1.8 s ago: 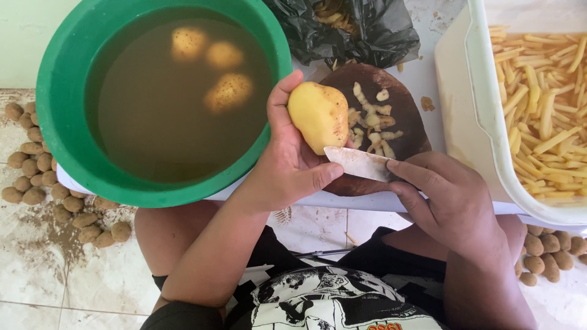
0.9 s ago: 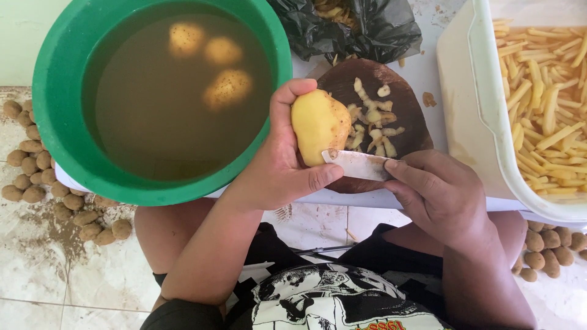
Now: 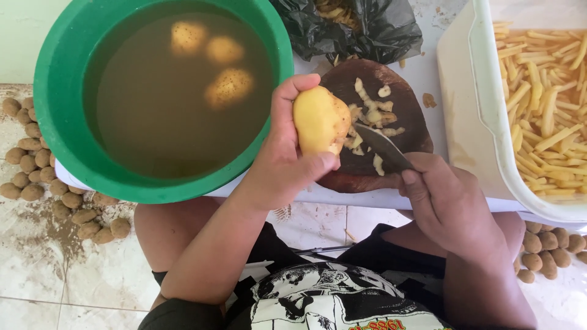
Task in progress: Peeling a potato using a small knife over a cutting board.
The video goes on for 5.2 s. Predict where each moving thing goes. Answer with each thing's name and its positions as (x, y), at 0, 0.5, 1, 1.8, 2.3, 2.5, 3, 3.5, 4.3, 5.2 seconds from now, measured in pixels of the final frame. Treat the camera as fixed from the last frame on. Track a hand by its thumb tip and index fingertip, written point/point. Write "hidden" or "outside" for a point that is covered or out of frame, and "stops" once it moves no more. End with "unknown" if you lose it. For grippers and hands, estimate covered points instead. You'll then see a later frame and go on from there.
partly peeled potato: (321, 122) (323, 121) (336, 134) (333, 136) (333, 133) (333, 133) (331, 133) (334, 134) (343, 147) (332, 122)
small knife with black handle: (390, 152) (380, 163) (390, 161) (384, 165) (387, 157) (385, 161) (379, 165) (379, 167) (371, 178) (413, 143)
left hand: (328, 162)/(314, 81) (322, 146)/(313, 82) (338, 148)/(335, 97) (341, 146)/(337, 103) (337, 140)/(334, 101) (342, 140)/(337, 101) (337, 146)/(336, 103) (342, 155)/(338, 104) (337, 152)/(352, 119) (330, 138)/(323, 86)
right hand: (408, 174)/(404, 163) (408, 180)/(405, 166) (397, 176)/(409, 171) (388, 179)/(401, 174) (392, 173)/(406, 171) (390, 175)/(405, 173) (383, 179)/(401, 182) (384, 180)/(400, 187) (381, 190)/(401, 193) (423, 177)/(433, 149)

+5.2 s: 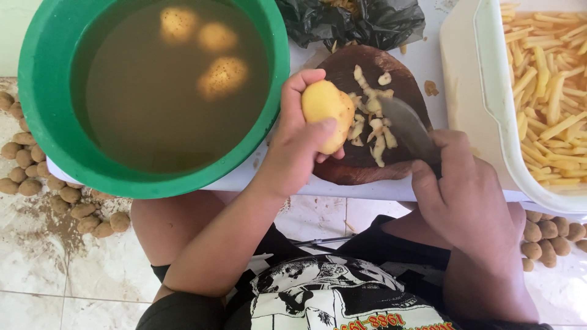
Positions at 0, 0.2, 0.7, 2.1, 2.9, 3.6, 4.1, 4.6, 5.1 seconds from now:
partly peeled potato: (327, 112) (322, 108) (313, 99) (308, 114) (311, 110) (308, 112) (307, 115) (296, 134) (304, 151)
small knife with black handle: (413, 133) (388, 136) (366, 142) (366, 138) (367, 151) (366, 155) (364, 154) (361, 162) (365, 167)
left hand: (326, 129)/(318, 75) (309, 110)/(309, 66) (329, 142)/(299, 61) (338, 143)/(297, 97) (337, 154)/(295, 88) (341, 157)/(291, 99) (338, 156)/(292, 104) (313, 166)/(309, 99) (310, 177)/(327, 134)
right hand: (423, 168)/(433, 139) (405, 169)/(410, 145) (384, 164)/(386, 137) (374, 160)/(386, 140) (385, 172)/(388, 149) (382, 179)/(385, 154) (376, 177)/(385, 154) (375, 170)/(386, 159) (383, 185)/(389, 172)

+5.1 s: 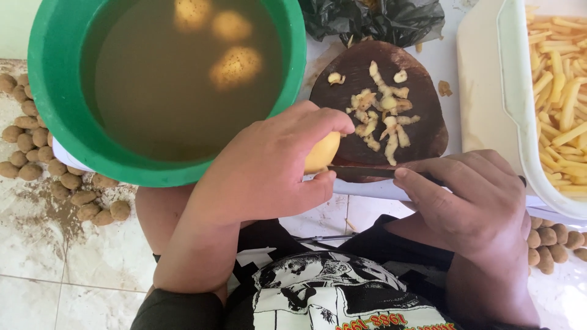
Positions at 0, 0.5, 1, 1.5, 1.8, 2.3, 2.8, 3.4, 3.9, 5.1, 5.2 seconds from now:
partly peeled potato: (321, 150) (342, 115) (360, 102) (350, 93) (359, 98) (352, 106) (346, 116) (342, 141) (348, 103) (345, 104) (344, 107)
small knife with black handle: (378, 169) (409, 147) (433, 129) (421, 125) (387, 146) (380, 153) (378, 158) (378, 165) (411, 136) (383, 149) (381, 149)
left hand: (325, 176)/(345, 134) (363, 141)/(357, 83) (386, 128)/(371, 66) (364, 122)/(355, 55) (362, 151)/(356, 59) (365, 167)/(349, 63) (363, 167)/(351, 82) (361, 178)/(362, 125) (363, 129)/(337, 67) (362, 152)/(343, 58) (361, 153)/(344, 64)
right hand: (395, 188)/(402, 175) (420, 176)/(435, 148) (430, 168)/(459, 134) (424, 166)/(437, 134) (402, 180)/(408, 150) (398, 181)/(403, 154) (395, 183)/(401, 158) (391, 183)/(400, 164) (428, 169)/(413, 156) (400, 175)/(408, 153) (397, 175)/(406, 152)

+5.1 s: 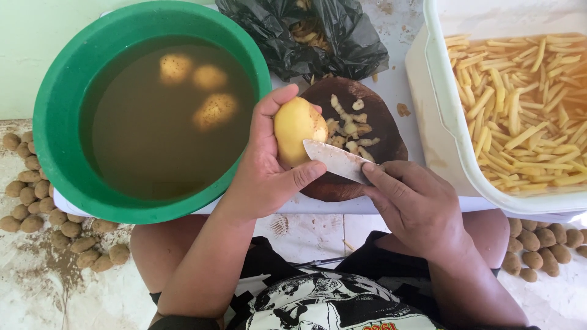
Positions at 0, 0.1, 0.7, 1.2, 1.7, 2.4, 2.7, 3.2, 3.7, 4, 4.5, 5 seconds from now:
partly peeled potato: (300, 130) (300, 133) (290, 147) (286, 158) (293, 145) (284, 159) (291, 146) (302, 148) (297, 128) (287, 131) (299, 126) (302, 133)
small knife with black handle: (347, 165) (345, 165) (335, 177) (330, 186) (331, 181) (330, 185) (335, 169) (362, 140) (367, 136) (363, 142) (350, 156) (342, 168)
left hand: (321, 170)/(293, 92) (320, 171)/(294, 97) (316, 179)/(286, 125) (316, 193)/(280, 145) (300, 181)/(287, 117) (315, 203)/(298, 140) (329, 189)/(303, 121) (341, 190)/(311, 120) (270, 116)/(286, 84) (262, 123)/(300, 101) (294, 150)/(297, 90) (319, 179)/(306, 101)
right hand: (366, 187)/(369, 166) (363, 187)/(366, 166) (352, 198)/(355, 179) (343, 207)/(347, 188) (346, 200)/(349, 183) (344, 202)/(341, 178) (348, 190)/(349, 166) (374, 176)/(377, 153) (386, 174)/(386, 157) (377, 180)/(386, 160) (366, 182)/(372, 164) (362, 187)/(366, 173)

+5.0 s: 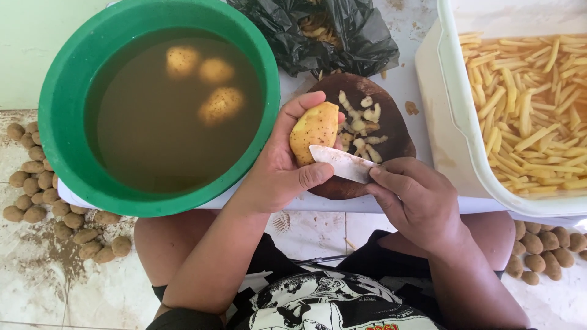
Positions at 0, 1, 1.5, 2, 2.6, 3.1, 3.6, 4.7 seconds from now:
partly peeled potato: (314, 131) (313, 137) (310, 136) (328, 146) (328, 145) (342, 161) (349, 164) (328, 166)
small knife with black handle: (351, 167) (349, 167) (348, 167) (342, 170) (335, 172) (333, 184) (341, 189) (398, 137)
left hand: (330, 177)/(318, 98) (332, 173)/(321, 109) (333, 172)/(321, 109) (332, 189)/(339, 119) (326, 192)/(338, 121) (328, 201)/(358, 142) (345, 202)/(349, 138) (348, 179)/(313, 142)
right hand: (371, 186)/(375, 173) (364, 181)/(374, 171) (358, 181)/(369, 173) (359, 185)/(365, 173) (354, 186)/(358, 171) (352, 193)/(368, 170) (354, 199)/(368, 176) (404, 180)/(395, 144)

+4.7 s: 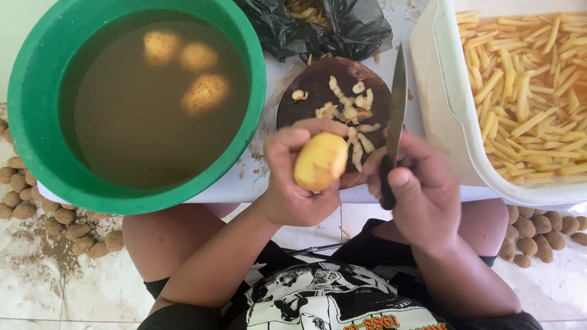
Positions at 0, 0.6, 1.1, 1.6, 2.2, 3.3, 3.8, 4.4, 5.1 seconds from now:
partly peeled potato: (321, 161) (289, 140) (288, 132) (293, 125) (290, 131) (307, 114) (308, 127) (309, 128) (304, 147)
small knife with black handle: (394, 128) (346, 118) (353, 121) (341, 150) (338, 154) (393, 118) (351, 156) (354, 166) (349, 174)
left hand: (342, 173)/(304, 136) (313, 173)/(277, 111) (300, 164)/(278, 101) (309, 165)/(295, 94) (318, 159)/(290, 109) (322, 127)/(310, 95) (329, 153)/(308, 97) (336, 183)/(313, 90) (336, 193)/(319, 121)
right hand: (401, 174)/(391, 136) (360, 163)/(369, 127) (367, 161)/(393, 112) (359, 174)/(378, 137) (354, 177)/(377, 147) (395, 152)/(430, 124) (370, 184)/(382, 162) (376, 187)/(385, 168) (372, 192)/(377, 173)

